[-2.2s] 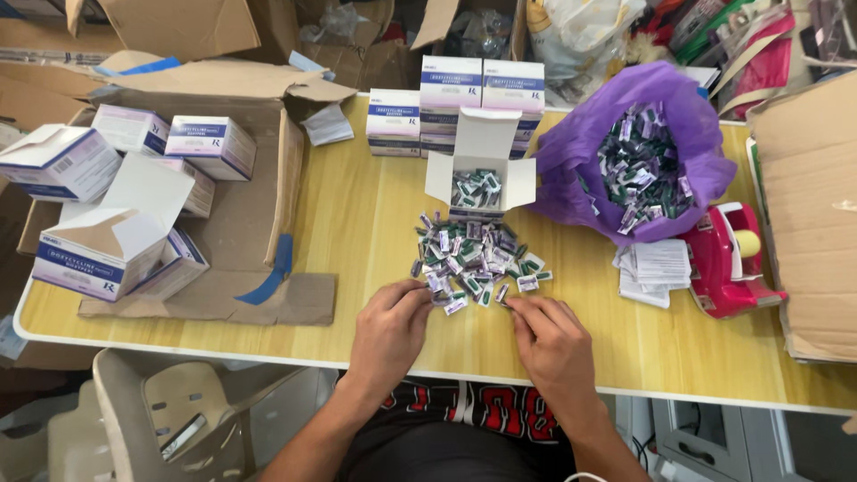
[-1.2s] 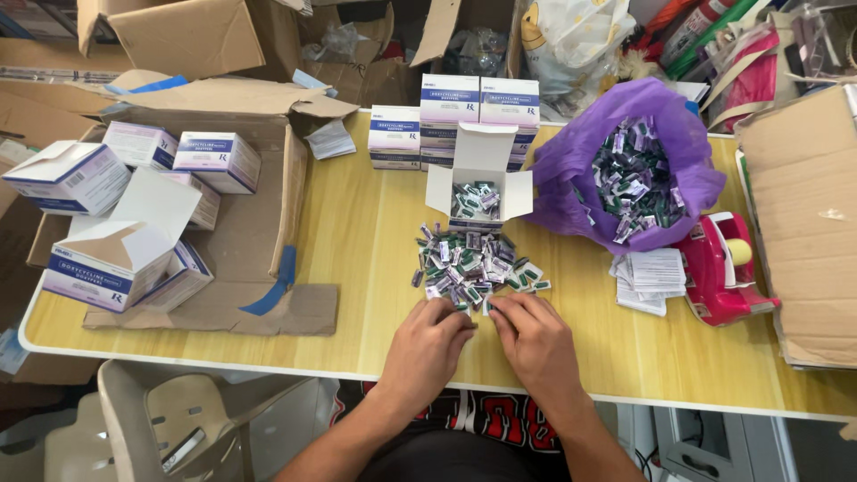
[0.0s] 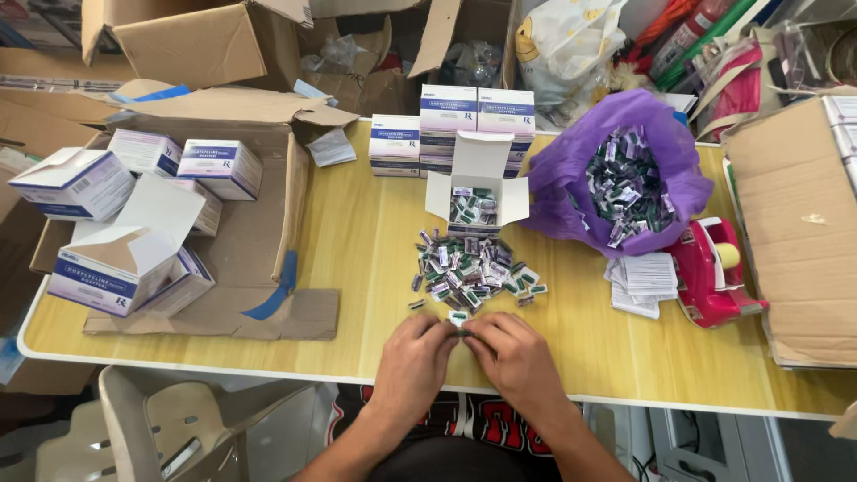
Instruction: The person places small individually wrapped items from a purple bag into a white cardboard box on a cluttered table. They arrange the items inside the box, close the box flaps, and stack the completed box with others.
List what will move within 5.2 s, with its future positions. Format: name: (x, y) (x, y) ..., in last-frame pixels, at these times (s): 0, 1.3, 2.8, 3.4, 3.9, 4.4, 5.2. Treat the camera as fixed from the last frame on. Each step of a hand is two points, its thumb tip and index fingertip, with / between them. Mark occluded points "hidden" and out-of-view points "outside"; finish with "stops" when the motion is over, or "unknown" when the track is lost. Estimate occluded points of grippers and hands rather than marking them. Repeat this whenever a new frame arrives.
pile of wrapped capsules: (471, 270) (471, 270) (471, 270) (472, 266) (481, 288) (481, 288) (469, 275)
left hand: (454, 340)/(452, 327) (452, 316)/(452, 303) (475, 241)/(467, 205) (459, 289)/(460, 281) (475, 207)/(473, 197) (484, 204)/(479, 195) (446, 305)/(425, 258)
right hand: (467, 339)/(466, 324) (480, 327)/(484, 317) (486, 249)/(492, 219) (485, 289)/(482, 275) (505, 210)/(514, 194) (498, 212)/(510, 199) (497, 306)/(510, 273)

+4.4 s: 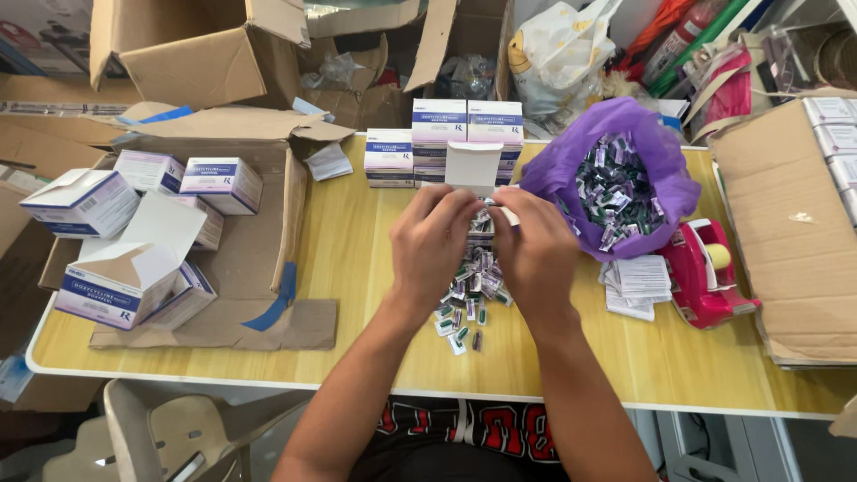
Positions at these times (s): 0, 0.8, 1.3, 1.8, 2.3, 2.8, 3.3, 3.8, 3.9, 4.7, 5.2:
pile of wrapped capsules: (473, 289) (464, 273) (458, 275) stops
handful of wrapped capsules: hidden hidden (443, 267) (459, 202) (439, 177) (440, 175) (443, 179) (439, 181) (438, 182) (448, 187) (463, 189)
handful of wrapped capsules: hidden hidden (480, 272) (501, 209) (503, 179) (500, 186) (496, 187) (493, 186) (491, 184) (487, 188) (483, 186)
left hand: (475, 202)/(470, 193) (442, 304)/(420, 257) (450, 275)/(448, 260) (472, 209)/(454, 188) (455, 180)/(457, 169) (456, 173)/(459, 171) (452, 179)/(461, 160) (457, 186)/(451, 161) (457, 184)/(445, 175) (456, 183)/(457, 169) (466, 188)/(469, 174)
right hand: (489, 210)/(500, 197) (492, 303)/(505, 270) (477, 282)/(479, 260) (497, 217)/(497, 194) (492, 186)/(497, 168) (483, 187)/(489, 162) (483, 191)/(484, 163) (481, 191)/(483, 162) (481, 193)/(483, 163) (478, 193)/(482, 171) (475, 194)/(488, 175)

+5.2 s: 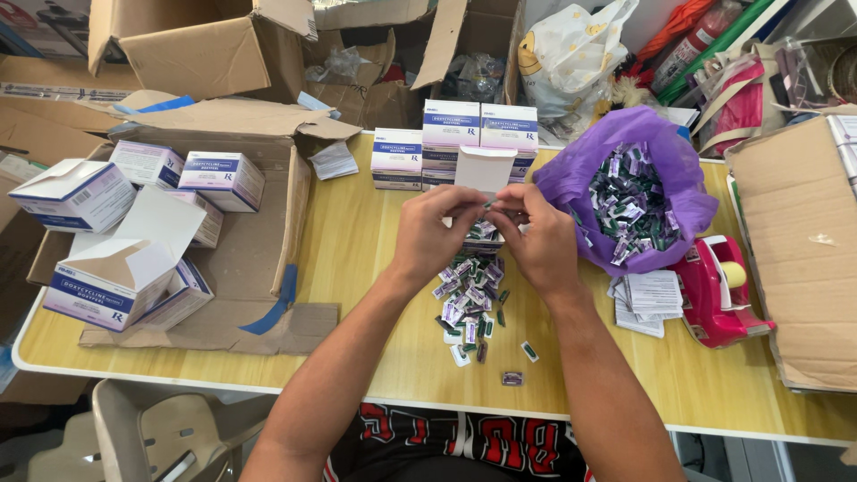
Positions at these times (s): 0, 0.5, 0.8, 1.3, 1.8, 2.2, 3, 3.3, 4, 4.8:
small bunch of wrapped capsules: hidden hidden hidden (474, 269) (468, 196) (462, 197) (469, 204) (481, 207) hidden hidden
small bunch of wrapped capsules: hidden hidden hidden (492, 265) (503, 198) (502, 199) (498, 200) (496, 207) (510, 201) hidden
left hand: (479, 206)/(483, 192) (476, 206)/(478, 195) (474, 266)/(463, 251) (476, 282)/(475, 266) (472, 204)/(469, 183) (463, 204)/(465, 185) (469, 210)/(473, 167) (480, 210)/(483, 192) (467, 205)/(472, 192) (485, 302)/(472, 263)
right hand: (488, 212)/(501, 194) (504, 198)/(503, 181) (488, 256)/(492, 245) (489, 277)/(482, 254) (497, 207)/(500, 183) (497, 209)/(501, 185) (497, 206)/(500, 189) (490, 215)/(493, 198) (501, 208)/(512, 187) (507, 223)/(520, 217)

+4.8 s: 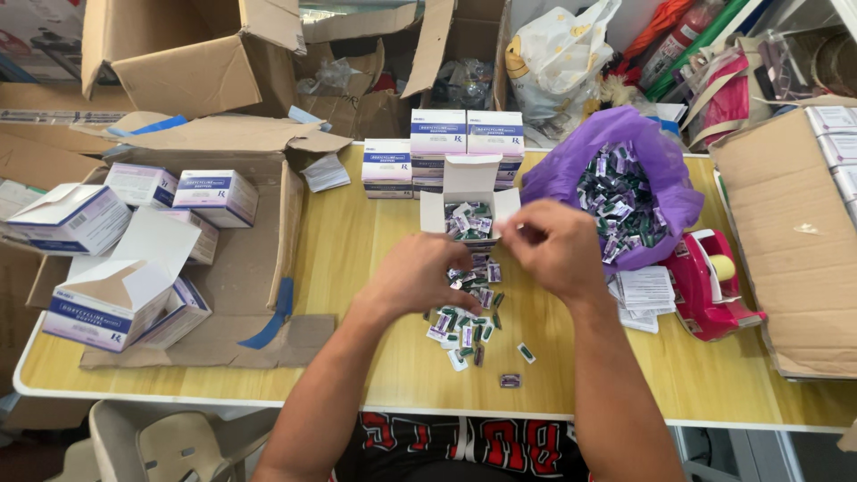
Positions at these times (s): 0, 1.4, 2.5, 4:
few green wrapped capsules: (465, 278) (464, 214) (449, 214) hidden
left hand: (476, 309)/(463, 270) (464, 223)/(459, 207) (452, 212)/(450, 203) (475, 241)/(475, 232)
right hand: (495, 229)/(508, 223) (490, 218)/(499, 199) (483, 222)/(488, 205) (497, 215)/(498, 199)

